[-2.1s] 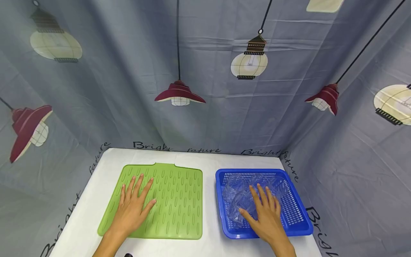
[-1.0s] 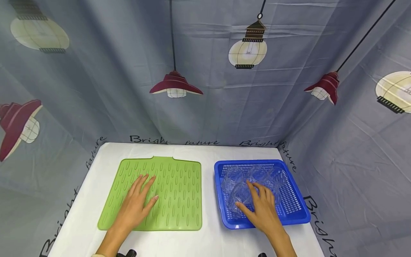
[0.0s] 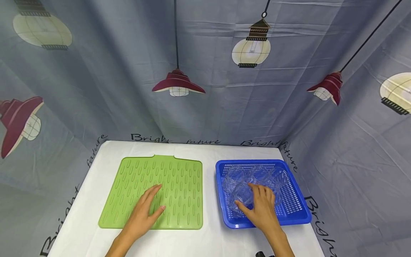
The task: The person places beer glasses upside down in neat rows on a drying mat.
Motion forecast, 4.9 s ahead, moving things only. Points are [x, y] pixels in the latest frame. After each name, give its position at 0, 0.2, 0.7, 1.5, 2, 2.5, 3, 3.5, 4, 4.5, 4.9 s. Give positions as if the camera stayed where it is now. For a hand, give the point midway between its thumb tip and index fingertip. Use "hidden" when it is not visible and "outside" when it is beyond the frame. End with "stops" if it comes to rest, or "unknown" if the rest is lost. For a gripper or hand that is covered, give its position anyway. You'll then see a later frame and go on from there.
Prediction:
clear glass beer mug: [241, 199] [241, 199] [242, 199] [241, 198] [242, 196] [241, 194] [240, 194] [236, 193] [226, 192] [220, 192] [214, 191]
left hand: [168, 195] [170, 196] [171, 197] [172, 196] [172, 195] [175, 195] [176, 196] [177, 196] [181, 197] [182, 198] [184, 198]
right hand: [247, 193] [246, 194] [246, 196] [248, 194] [248, 192] [247, 189] [246, 188] [243, 187] [232, 187] [226, 187] [219, 186]

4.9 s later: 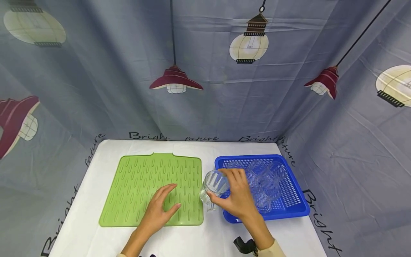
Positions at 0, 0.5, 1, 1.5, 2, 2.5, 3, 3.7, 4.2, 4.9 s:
clear glass beer mug: [214, 187] [207, 189] [201, 190] [198, 191] [196, 192] [196, 193] [197, 193] stops
left hand: [184, 195] [187, 195] [190, 196] [194, 197] [196, 198] [196, 199] [195, 199] stops
right hand: [219, 182] [212, 184] [207, 185] [204, 186] [201, 187] [202, 187] [206, 187] [218, 187] stops

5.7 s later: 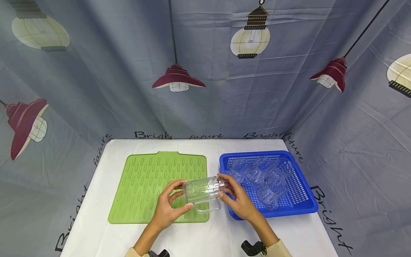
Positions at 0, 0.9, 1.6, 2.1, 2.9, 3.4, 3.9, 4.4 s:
clear glass beer mug: [203, 191] [185, 198] [176, 191] [168, 181] [161, 173] [155, 169] [150, 167] [148, 164]
left hand: [194, 192] [190, 191] [183, 186] [175, 176] [168, 168] [161, 164] [156, 161] [153, 157]
right hand: [225, 184] [225, 183] [228, 184] [228, 187] [230, 186] [238, 177] [239, 171] [238, 167]

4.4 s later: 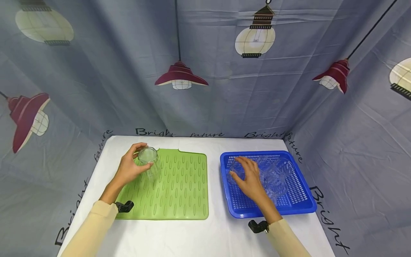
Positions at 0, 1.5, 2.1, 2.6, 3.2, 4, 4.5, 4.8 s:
clear glass beer mug: [149, 161] [144, 154] stops
left hand: [154, 154] [149, 147] [147, 144] [147, 143] [148, 144] [135, 149] [130, 163] [132, 171]

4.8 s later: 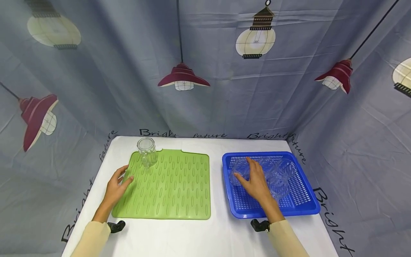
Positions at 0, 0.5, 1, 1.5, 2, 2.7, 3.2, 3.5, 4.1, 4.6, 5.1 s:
left hand: [135, 171] [137, 178] [141, 184] stops

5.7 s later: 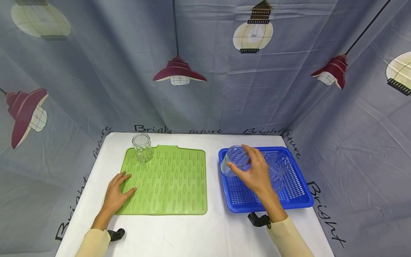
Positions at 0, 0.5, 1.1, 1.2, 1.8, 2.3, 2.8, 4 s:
clear glass beer mug: [234, 160] [231, 159] [228, 159] [228, 159] [225, 159] [222, 160] [218, 161] [211, 163]
right hand: [241, 155] [237, 155] [234, 154] [233, 154] [231, 154] [228, 155] [224, 156] [215, 157]

